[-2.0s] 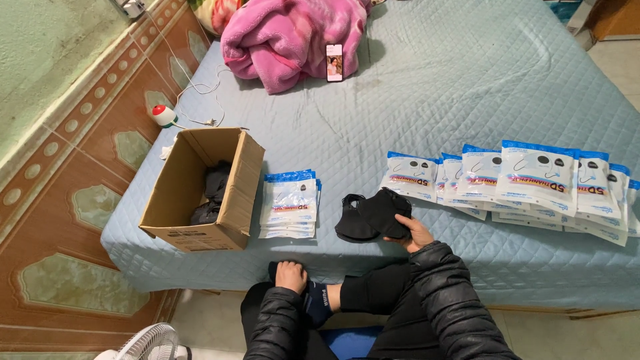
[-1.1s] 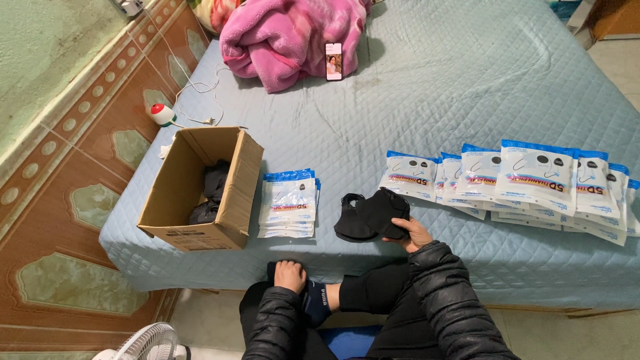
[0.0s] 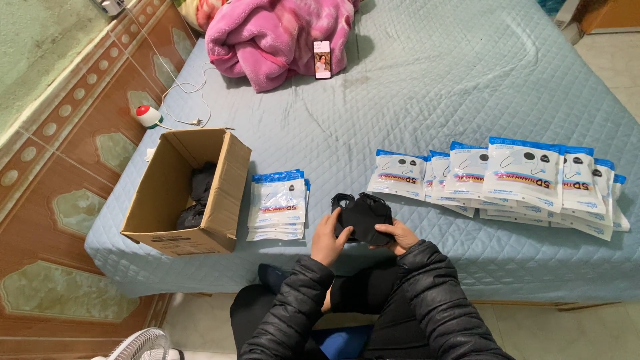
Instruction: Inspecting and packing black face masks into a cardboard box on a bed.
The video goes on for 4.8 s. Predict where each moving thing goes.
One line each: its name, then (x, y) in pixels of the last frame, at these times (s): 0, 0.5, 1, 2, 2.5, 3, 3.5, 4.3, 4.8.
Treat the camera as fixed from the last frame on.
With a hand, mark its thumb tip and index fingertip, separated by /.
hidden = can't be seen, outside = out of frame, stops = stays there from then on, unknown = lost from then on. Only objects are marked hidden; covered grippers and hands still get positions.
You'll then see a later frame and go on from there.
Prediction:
bunch of black face masks: (367, 220) (371, 219) (377, 214) (392, 201) (391, 202) (390, 202) (389, 202) (385, 204) (382, 206)
left hand: (351, 226)/(339, 208) (346, 222)/(342, 223) (335, 218)/(334, 218) (329, 225)/(327, 219) stops
right hand: (376, 226)/(373, 216) (376, 226)/(373, 214) (378, 220)/(377, 211) (397, 207)/(395, 204) (395, 207)/(394, 201) (394, 208)/(394, 201) (394, 208)/(393, 201) (390, 210)/(389, 202) (389, 211)/(385, 206)

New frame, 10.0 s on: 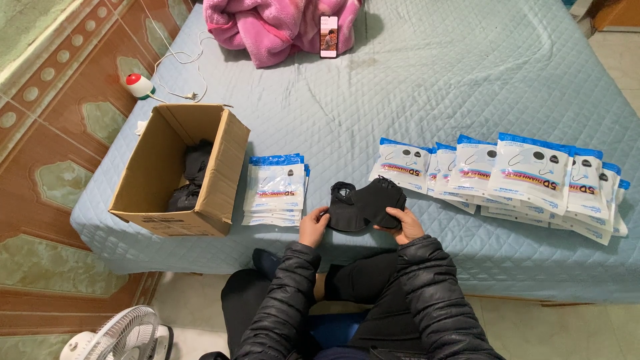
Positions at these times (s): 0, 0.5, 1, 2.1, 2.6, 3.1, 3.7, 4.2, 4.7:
left hand: (328, 216)/(328, 208) (328, 216)/(328, 208) (329, 216)/(329, 209) (329, 217)/(329, 209) (329, 217)/(329, 209) (329, 217)/(329, 209) (328, 207)/(325, 201) (350, 210)/(344, 198) (337, 207)/(337, 205)

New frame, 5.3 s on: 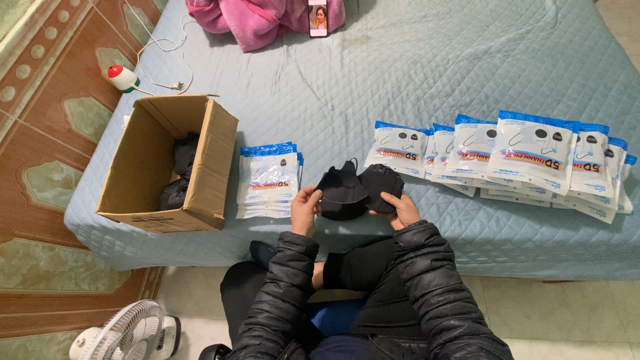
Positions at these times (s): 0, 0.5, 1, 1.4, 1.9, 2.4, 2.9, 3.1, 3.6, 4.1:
left hand: (319, 191)/(318, 188) (321, 203)/(321, 197) stops
right hand: (381, 193)/(382, 185) (396, 187)/(396, 180) (393, 189)/(392, 181) (392, 189)/(393, 181) (396, 187)/(393, 182) (394, 188)/(389, 184) stops

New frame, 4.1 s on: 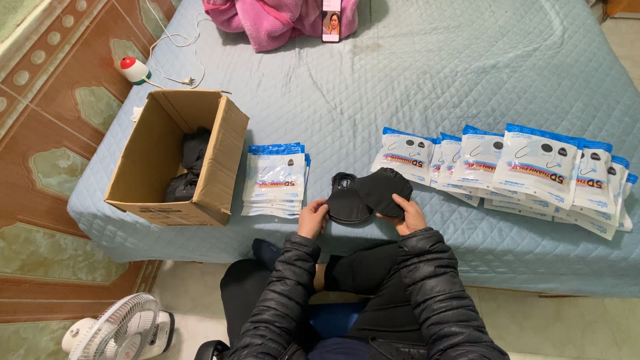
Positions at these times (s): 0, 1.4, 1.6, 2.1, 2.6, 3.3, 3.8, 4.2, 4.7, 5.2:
bunch of black face masks: (384, 191) (381, 193) (380, 194) (372, 198) (381, 196) (392, 191) (390, 191) (389, 192) stops
black face mask: hidden hidden hidden hidden (366, 200) (351, 198) stops
left hand: (325, 205)/(327, 201) (325, 205)/(327, 202) (325, 205)/(324, 199) (342, 200)/(337, 189) (339, 200)/(339, 198) (325, 201)/(325, 197) stops
right hand: (395, 194)/(390, 189) (392, 196)/(389, 190) (390, 196)/(386, 190) (381, 204)/(376, 195) (385, 197)/(384, 187) (398, 191)/(397, 186) (396, 191)/(392, 188) stops

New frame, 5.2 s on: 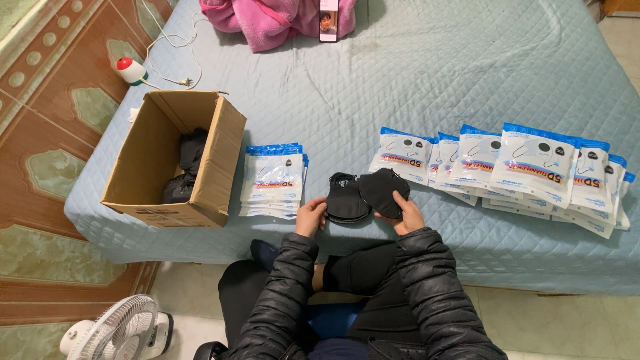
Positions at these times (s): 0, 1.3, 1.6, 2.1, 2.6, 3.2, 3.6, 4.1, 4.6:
bunch of black face masks: (383, 192) (378, 193) (378, 194) (376, 195) (373, 196) (369, 199) (368, 200) (374, 200) (387, 190)
black face mask: hidden hidden hidden hidden hidden hidden hidden (359, 199) (344, 189)
left hand: (325, 203)/(325, 199) (325, 203)/(326, 199) (325, 203)/(326, 199) (325, 203)/(325, 199) (325, 201)/(320, 193) (348, 202)/(341, 189) (351, 200)/(343, 193) (338, 200)/(337, 198) (326, 195)/(325, 193)
right hand: (396, 192)/(389, 189) (391, 194)/(385, 189) (390, 194)/(384, 191) (388, 195)/(382, 192) (385, 198)/(378, 193) (380, 201)/(375, 199) (378, 201)/(372, 200) (378, 202)/(375, 201) (392, 193)/(390, 187)

